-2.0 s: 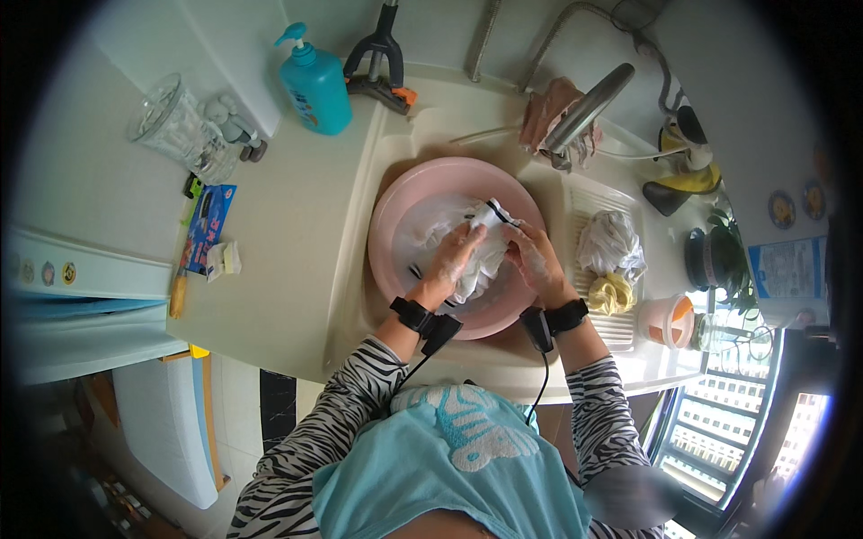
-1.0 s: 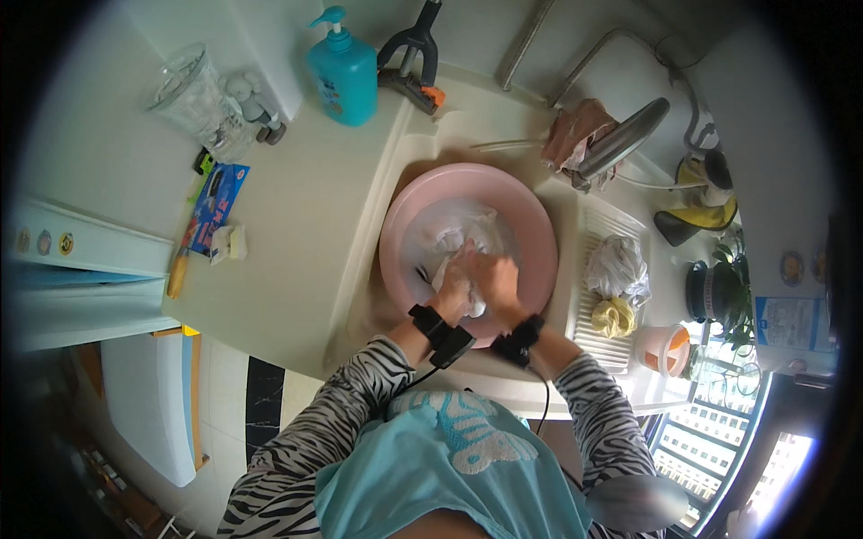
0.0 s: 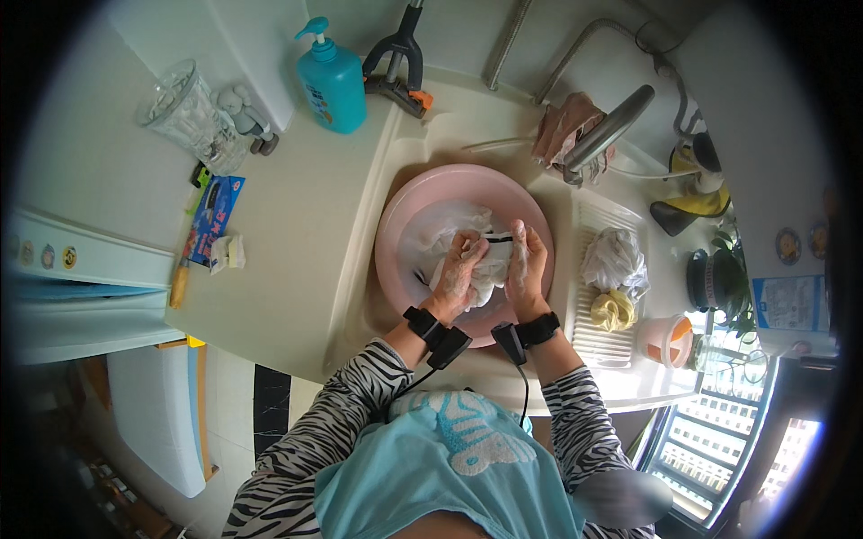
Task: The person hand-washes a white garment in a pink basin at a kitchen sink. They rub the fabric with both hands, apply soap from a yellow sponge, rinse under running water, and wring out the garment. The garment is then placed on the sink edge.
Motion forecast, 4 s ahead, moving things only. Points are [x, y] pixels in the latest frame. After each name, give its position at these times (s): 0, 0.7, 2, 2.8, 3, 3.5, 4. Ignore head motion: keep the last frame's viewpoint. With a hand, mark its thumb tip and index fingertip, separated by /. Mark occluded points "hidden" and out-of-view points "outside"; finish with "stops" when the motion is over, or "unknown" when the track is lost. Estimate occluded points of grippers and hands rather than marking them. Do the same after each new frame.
white garment with black striped trim: [483, 259] [456, 248] [487, 267] [484, 270] [462, 247] [464, 237] [462, 236]
left hand: [480, 239]/[482, 242] [479, 258]/[473, 238] [500, 264]/[492, 262] [475, 238]/[481, 252] [483, 251]/[487, 271] [460, 243]/[467, 249] [462, 244]/[475, 247]
right hand: [519, 228]/[511, 240] [472, 238]/[475, 248] [507, 253]/[506, 254] [496, 248]/[498, 264] [483, 249]/[485, 264] [459, 245]/[467, 257] [454, 251]/[463, 254]

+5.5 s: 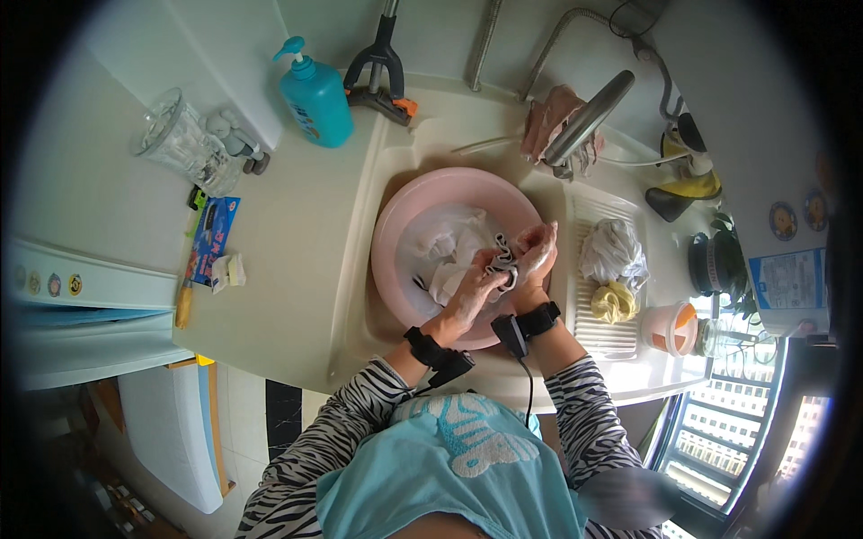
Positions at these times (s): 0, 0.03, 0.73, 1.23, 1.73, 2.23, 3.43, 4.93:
white garment with black striped trim: [465, 256] [465, 256] [478, 263] [473, 270] [481, 248] [454, 256] stops
left hand: [504, 276]/[503, 256] [504, 276]/[503, 258] [469, 241]/[482, 260] [444, 231]/[459, 244] [468, 172]/[476, 172] [434, 232]/[467, 228] [472, 255]/[485, 258] [481, 264]/[487, 271]
right hand: [555, 222]/[530, 240] [555, 221]/[530, 240] [500, 241]/[500, 246] [503, 239]/[496, 250] [480, 210]/[499, 182] [454, 265]/[460, 245] [474, 260]/[487, 260] [480, 263]/[487, 254]

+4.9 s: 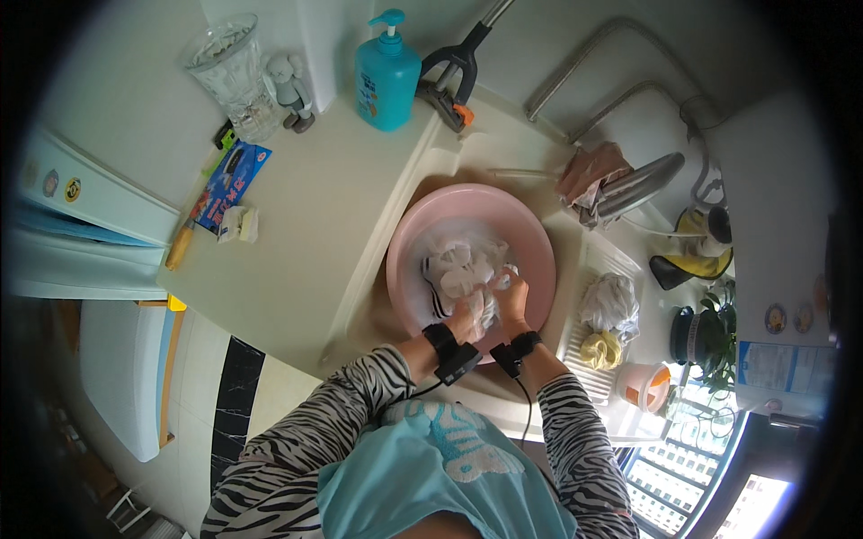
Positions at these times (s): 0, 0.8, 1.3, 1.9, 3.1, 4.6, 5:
white garment with black striped trim: [468, 272] [502, 279] [455, 274] [455, 282] [469, 281] [459, 270] [464, 281]
left hand: [488, 284]/[491, 292] [477, 297]/[491, 304] [455, 255]/[460, 231] [457, 253]/[451, 246] [480, 245]/[484, 242] [450, 247]/[443, 239] [445, 239]/[454, 234]
right hand: [489, 283]/[497, 276] [534, 263]/[532, 239] [470, 258]/[481, 231] [486, 247]/[483, 250] [511, 235]/[495, 232] [474, 248]/[484, 237] [460, 248]/[470, 242]

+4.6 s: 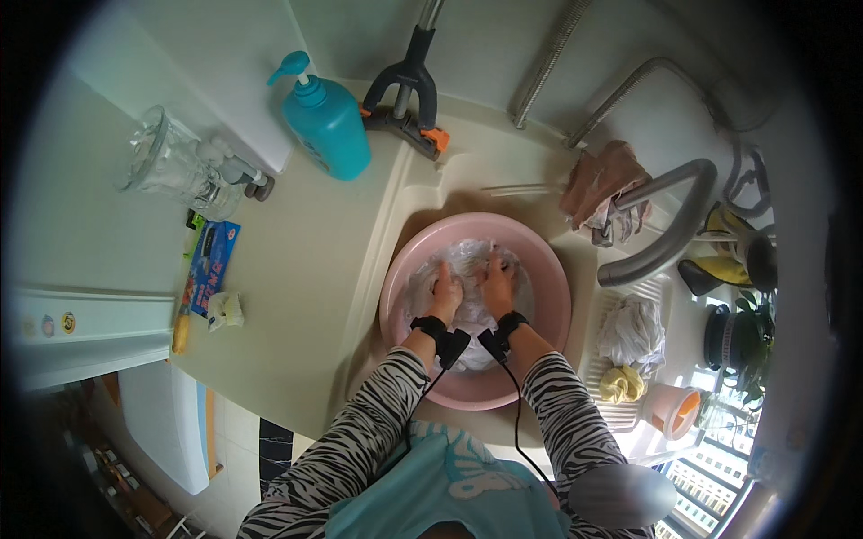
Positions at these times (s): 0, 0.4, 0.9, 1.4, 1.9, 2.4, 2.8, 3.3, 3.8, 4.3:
white garment with black striped trim: [471, 296] [473, 314] [452, 318] [468, 299] [455, 315] [475, 301] [464, 309] [466, 316] [492, 324] [491, 322]
left hand: [459, 272]/[451, 263] [448, 271]/[459, 262] [468, 286]/[483, 290] [451, 277]/[440, 261] [448, 279]/[463, 273] [467, 286]/[480, 285] [453, 269]/[439, 256] [467, 274]/[460, 270] [502, 280]/[502, 265] [452, 301]/[496, 300]
right hand: [483, 271]/[493, 257] [464, 281]/[475, 271] [464, 283]/[471, 288] [473, 269]/[483, 262] [460, 292]/[463, 306] [486, 262]/[495, 269] [467, 281]/[479, 279] [484, 274]/[490, 273] [512, 271]/[518, 245] [542, 267]/[538, 244]

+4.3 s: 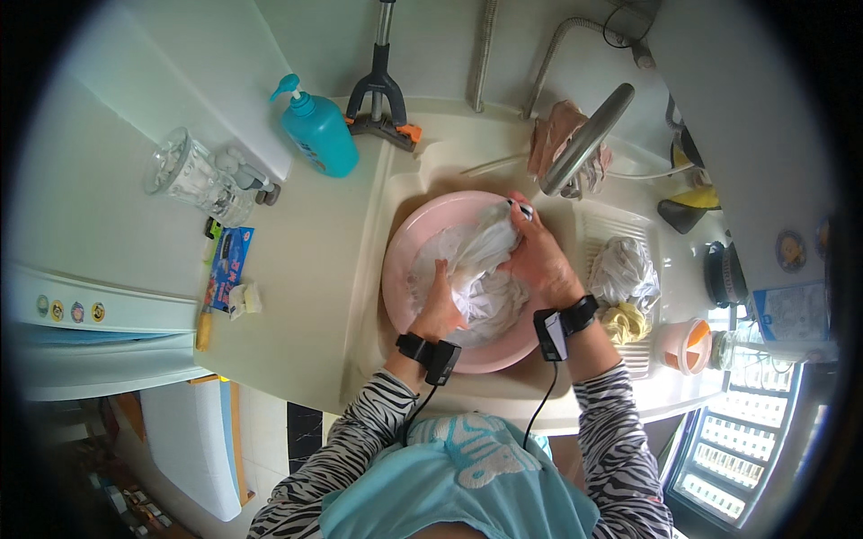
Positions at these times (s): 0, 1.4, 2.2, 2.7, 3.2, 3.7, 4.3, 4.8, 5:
white garment with black striped trim: [479, 274] [465, 272] [472, 286] [469, 272] [457, 273] [469, 272] [477, 273] [527, 285] [501, 292]
left hand: [442, 262]/[481, 256] [457, 248]/[452, 241] [459, 262]/[462, 265] [459, 249]/[443, 237] [464, 259]/[473, 257] [451, 255]/[442, 246] [493, 313]/[485, 296] [471, 298]/[485, 277] [445, 267]/[456, 261]
right hand: [510, 211]/[507, 199] [466, 252]/[472, 239] [472, 251]/[482, 254] [472, 245]/[479, 237] [463, 267]/[476, 268] [486, 257]/[495, 237] [502, 273]/[500, 283] [619, 229]/[591, 231] [580, 247]/[571, 254]

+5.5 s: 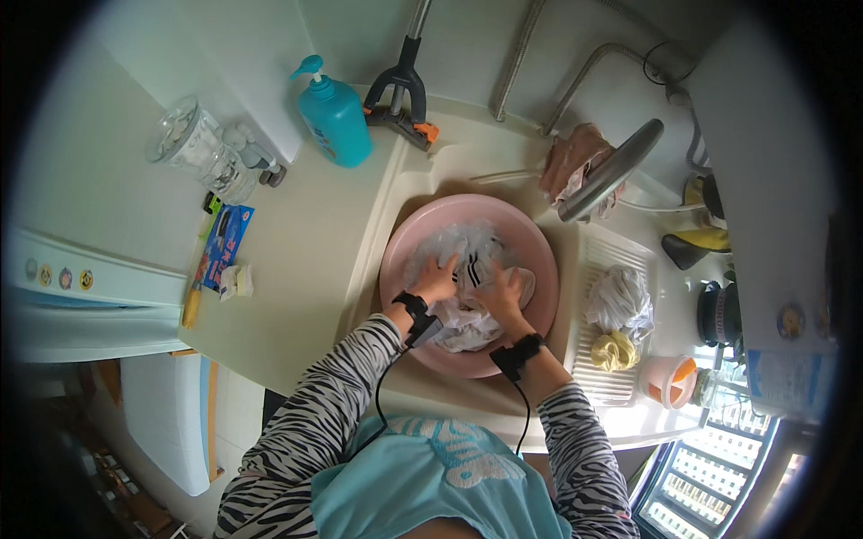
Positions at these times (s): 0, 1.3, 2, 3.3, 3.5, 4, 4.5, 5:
white garment with black striped trim: [468, 290] [544, 293] [478, 303] [463, 277] [462, 282] [468, 305] [463, 293] [461, 300]
left hand: [452, 287]/[455, 255] [511, 293]/[508, 275] [432, 284]/[433, 268] [461, 288]/[453, 251] [463, 285]/[456, 249] [458, 255]/[470, 263] [446, 247]/[441, 243] [453, 253]/[449, 248]
right hand: [477, 292]/[495, 266] [604, 253]/[597, 237] [555, 251]/[548, 261] [470, 283]/[482, 264] [471, 270]/[484, 260] [459, 277]/[463, 278] [490, 255]/[495, 253] [462, 266]/[468, 256]

